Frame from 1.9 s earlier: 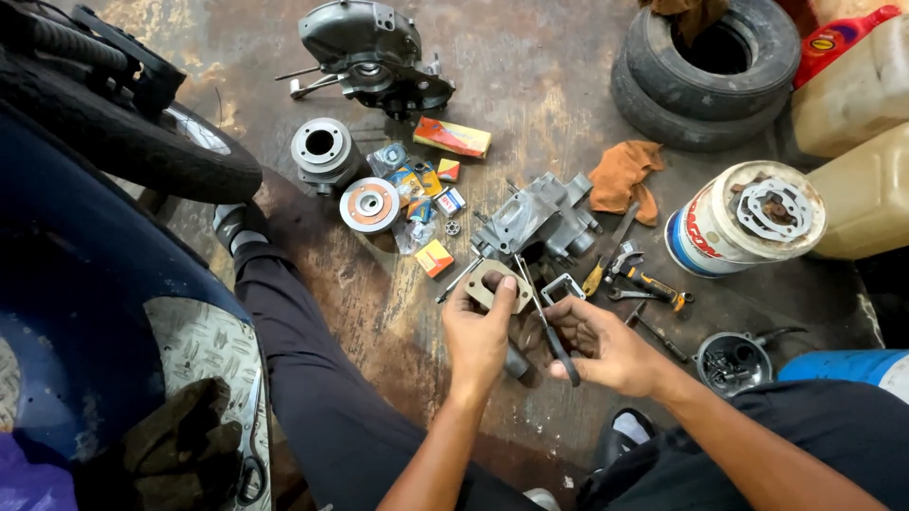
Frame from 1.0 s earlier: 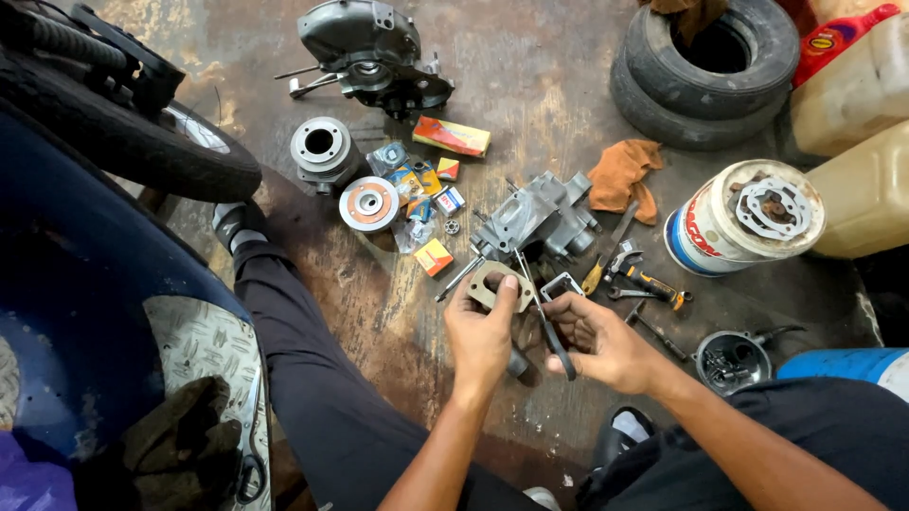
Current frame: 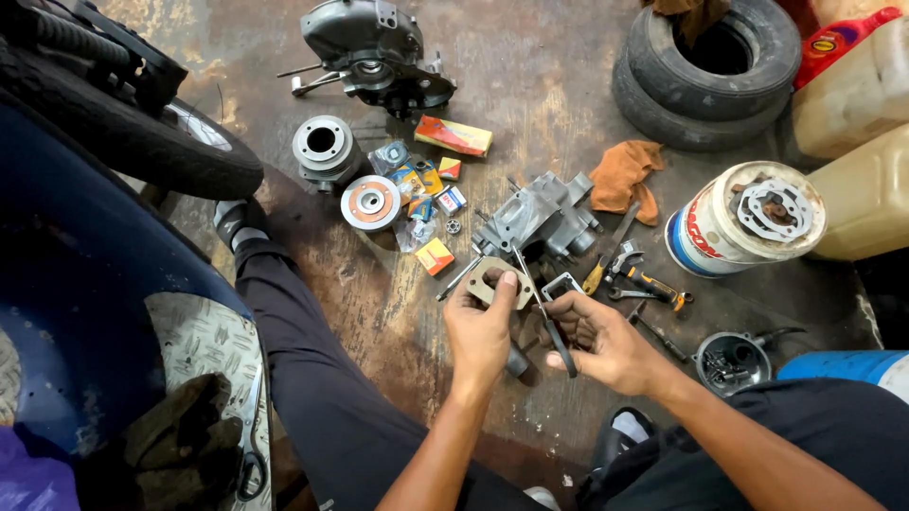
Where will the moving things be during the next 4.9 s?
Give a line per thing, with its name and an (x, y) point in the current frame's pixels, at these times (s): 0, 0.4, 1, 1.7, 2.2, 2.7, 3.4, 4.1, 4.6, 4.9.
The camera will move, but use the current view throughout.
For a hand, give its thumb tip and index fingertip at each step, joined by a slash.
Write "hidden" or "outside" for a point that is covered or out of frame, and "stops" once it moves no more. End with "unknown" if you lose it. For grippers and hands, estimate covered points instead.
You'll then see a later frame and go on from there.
left hand: (513, 275)/(508, 281) (514, 276)/(510, 282) (493, 269)/(502, 273) (491, 267)/(502, 271) (496, 270)/(503, 271) (495, 268)/(502, 270) (492, 266)/(501, 267) (501, 269)/(510, 276) stops

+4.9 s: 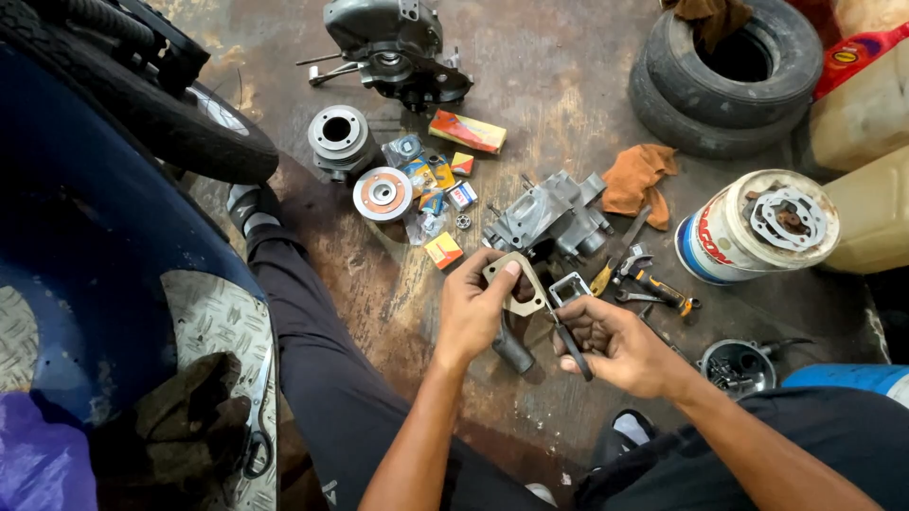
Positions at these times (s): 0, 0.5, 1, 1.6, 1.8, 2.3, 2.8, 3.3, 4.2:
tan paper gasket: (516, 284) (517, 288) (523, 290) (522, 290) (525, 296) (526, 296) (529, 301) (528, 304) (533, 312)
left hand: (516, 268)/(524, 274) (517, 271)/(526, 275) (522, 276)/(528, 279) (525, 277)/(531, 281) (529, 283)/(533, 284) (530, 283)/(537, 284) (530, 287)/(534, 288) (529, 287)/(532, 289) (532, 296)/(534, 299)

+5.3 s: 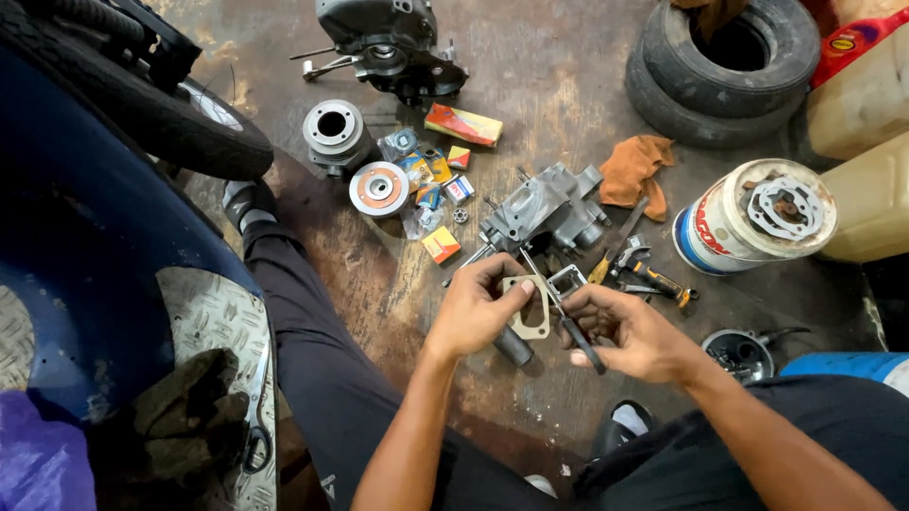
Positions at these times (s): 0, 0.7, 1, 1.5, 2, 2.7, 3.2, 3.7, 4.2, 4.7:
tan paper gasket: (527, 307) (518, 312) (500, 312) (448, 323) (455, 328) (502, 292) (557, 249) (581, 201) (544, 204) (536, 200)
scissors with black and green handles: (564, 315) (561, 321) (544, 319) (486, 322) (492, 324) (579, 256) (628, 218) (637, 177) (581, 174) (564, 180)
left hand: (529, 292)/(527, 295) (525, 295)/(524, 298) (503, 293)/(501, 297) (450, 306)/(450, 309) (457, 311)/(459, 311) (481, 282)/(477, 269) (548, 259)/(528, 250) (488, 195)/(475, 193) (528, 221)/(512, 195) (528, 225)/(517, 198)
right hand: (574, 360)/(563, 321) (575, 360)/(558, 322) (557, 356)/(541, 322) (505, 358)/(487, 326) (505, 359)/(489, 327) (569, 299)/(570, 252) (589, 235)/(596, 231) (611, 193)/(615, 193) (558, 194)/(563, 189) (550, 194)/(554, 188)

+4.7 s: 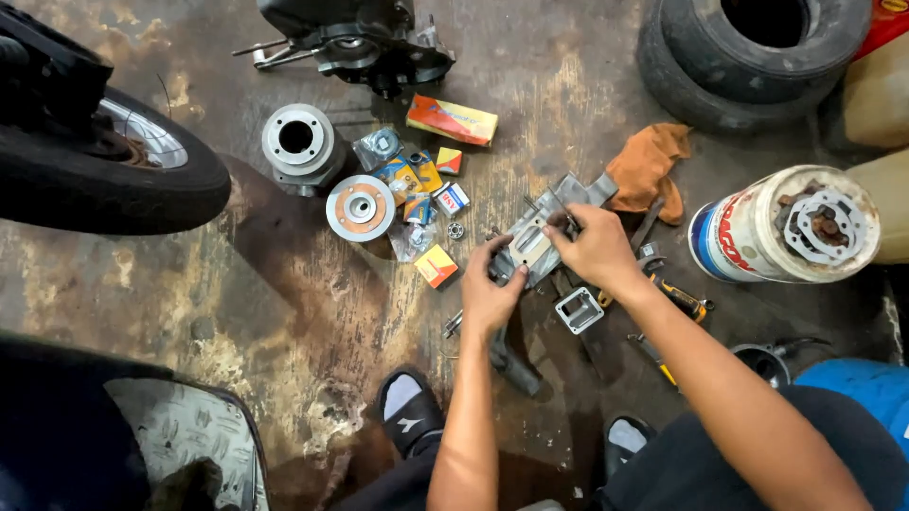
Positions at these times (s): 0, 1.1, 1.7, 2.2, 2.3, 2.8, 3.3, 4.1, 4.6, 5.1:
right hand: (550, 237)/(555, 231) (548, 239)/(550, 229) (545, 235)/(542, 214) (544, 237)/(543, 226) (544, 237)/(542, 227) (544, 235)/(544, 216) stops

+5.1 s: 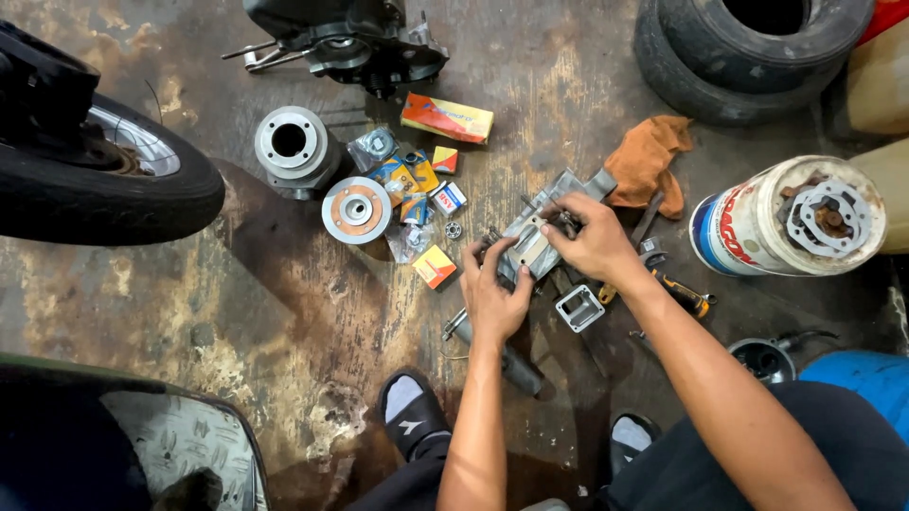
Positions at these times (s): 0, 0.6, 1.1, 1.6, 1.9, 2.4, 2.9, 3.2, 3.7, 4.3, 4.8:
scissors with black and green handles: (560, 219) (564, 220) (566, 222) (568, 221) (569, 222) (568, 223) (568, 226) (571, 225) (574, 230) (684, 334) (655, 415)
left hand: (528, 274)/(515, 241) (528, 274)/(515, 241) (528, 274)/(516, 241) (527, 276)/(516, 243) (527, 274)/(515, 240) (527, 271)/(517, 242) (526, 271)/(509, 240) (526, 273)/(508, 242) (519, 268)/(504, 238) (481, 284)/(479, 269) (547, 347)/(551, 331)
right hand: (547, 233)/(546, 217) (547, 234)/(545, 216) (548, 234)/(547, 219) (546, 235)/(549, 219) (547, 235)/(549, 220) (548, 236)/(549, 221) (547, 236)/(549, 222) (547, 237)/(549, 222) (554, 230)/(556, 212) (648, 315)/(664, 322) (605, 375)/(616, 367)

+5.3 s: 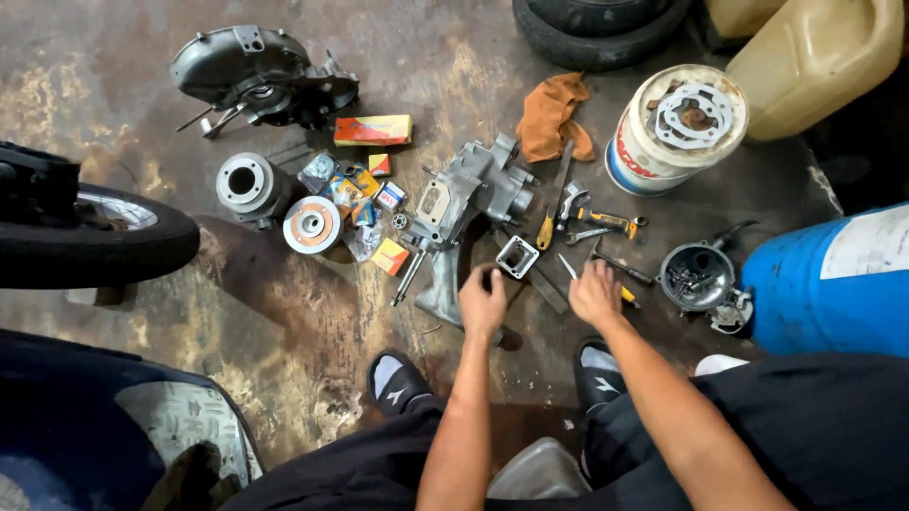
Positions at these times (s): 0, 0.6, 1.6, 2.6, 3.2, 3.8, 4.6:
scissors with black and green handles: (577, 278) (566, 268) (647, 210) stops
small metal bolt: hidden hidden (675, 271) (662, 244) (596, 243) hidden hidden
small metal bolt: hidden hidden hidden hidden hidden (648, 217) outside
left hand: (495, 271)/(496, 267) (512, 292)/(507, 288) (609, 256)/(606, 253) (668, 250)/(668, 235) (615, 242)/(616, 239) (636, 227)/(637, 217) (885, 306)/outside
right hand: (575, 280)/(583, 281) (559, 293)/(563, 283) (675, 276)/(677, 270) (668, 248)/(667, 246) (667, 273)/(666, 273) (661, 223)/(664, 211) outside

